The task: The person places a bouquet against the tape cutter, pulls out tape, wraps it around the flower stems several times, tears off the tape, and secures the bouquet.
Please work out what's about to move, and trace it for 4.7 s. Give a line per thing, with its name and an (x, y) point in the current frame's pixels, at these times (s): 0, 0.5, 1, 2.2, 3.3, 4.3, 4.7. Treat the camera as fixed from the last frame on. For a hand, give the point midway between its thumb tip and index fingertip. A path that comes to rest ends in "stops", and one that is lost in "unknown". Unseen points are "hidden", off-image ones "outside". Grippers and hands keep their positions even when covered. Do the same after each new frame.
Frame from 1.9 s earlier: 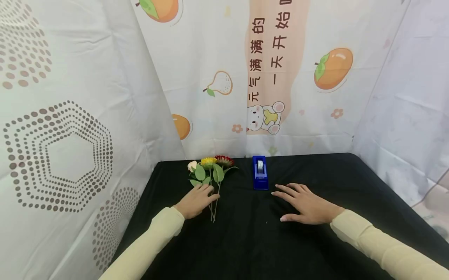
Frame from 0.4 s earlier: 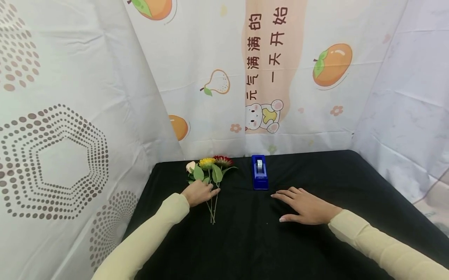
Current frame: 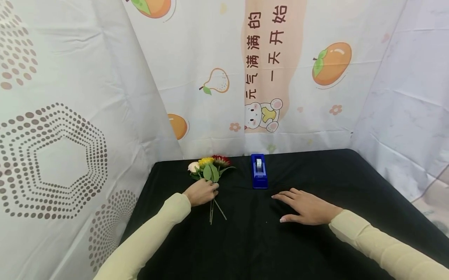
bouquet of artificial flowers: (210, 174) (209, 177) (201, 184) (194, 202) (198, 200) (213, 202) (220, 202)
left hand: (217, 195) (218, 200) (222, 204) (231, 211) (235, 215) (248, 215) (252, 216)
right hand: (282, 209) (282, 209) (264, 211) (253, 217) (264, 212) (277, 215) (282, 214)

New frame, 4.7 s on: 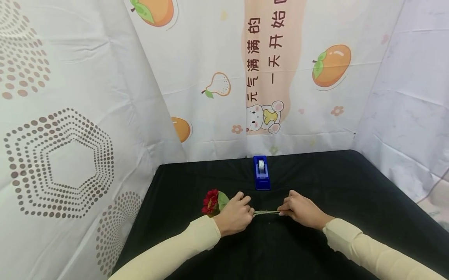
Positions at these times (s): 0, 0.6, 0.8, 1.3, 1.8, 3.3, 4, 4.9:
bouquet of artificial flowers: (222, 202) (227, 203) (227, 204) (227, 204) (227, 206) (241, 220) stops
left hand: (254, 217) (258, 221) (258, 222) (260, 223) (265, 222) (264, 205) (265, 180) (264, 181)
right hand: (284, 214) (286, 218) (286, 220) (286, 221) (285, 222) (282, 220) (274, 178) (269, 176)

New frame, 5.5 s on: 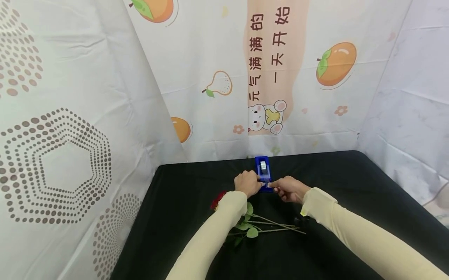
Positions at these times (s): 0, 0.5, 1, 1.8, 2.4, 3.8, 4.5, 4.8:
bouquet of artificial flowers: (244, 224) (244, 224) (244, 224) (244, 224) (244, 224) (235, 211) stops
strip of clear tape: (265, 180) (267, 187) (268, 191) (269, 201) (271, 204) stops
left hand: (267, 181) (266, 185) (266, 186) (265, 186) (266, 186) (269, 233) stops
right hand: (275, 188) (276, 197) (277, 204) (281, 219) (286, 224) (284, 231) stops

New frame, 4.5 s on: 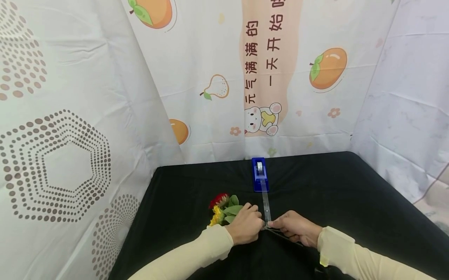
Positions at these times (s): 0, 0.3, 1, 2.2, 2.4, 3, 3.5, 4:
right hand: (279, 227) (279, 227) (277, 230) (279, 230) (279, 230) (279, 230) (279, 216) (277, 227)

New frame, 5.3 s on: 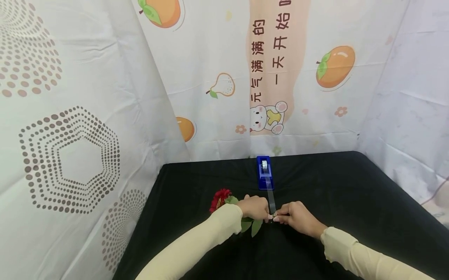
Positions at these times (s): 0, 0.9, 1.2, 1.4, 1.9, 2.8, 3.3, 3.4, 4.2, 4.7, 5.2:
left hand: (273, 222) (272, 220) (271, 221) (273, 218) (274, 218) (271, 214) (272, 208) (272, 209) (272, 210) stops
right hand: (279, 220) (279, 220) (279, 221) (278, 219) (278, 217) (279, 214) (279, 214) stops

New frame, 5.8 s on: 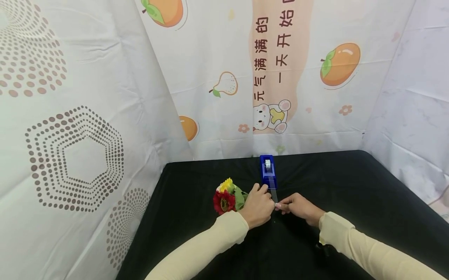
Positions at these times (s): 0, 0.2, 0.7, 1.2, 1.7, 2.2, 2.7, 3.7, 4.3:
bouquet of artificial flowers: (239, 199) (237, 199) (235, 194) (236, 194) (238, 196) (237, 196) (238, 195) stops
left hand: (274, 210) (273, 209) (274, 207) (277, 205) (272, 206) (274, 203) (274, 205) (272, 204) (272, 201)

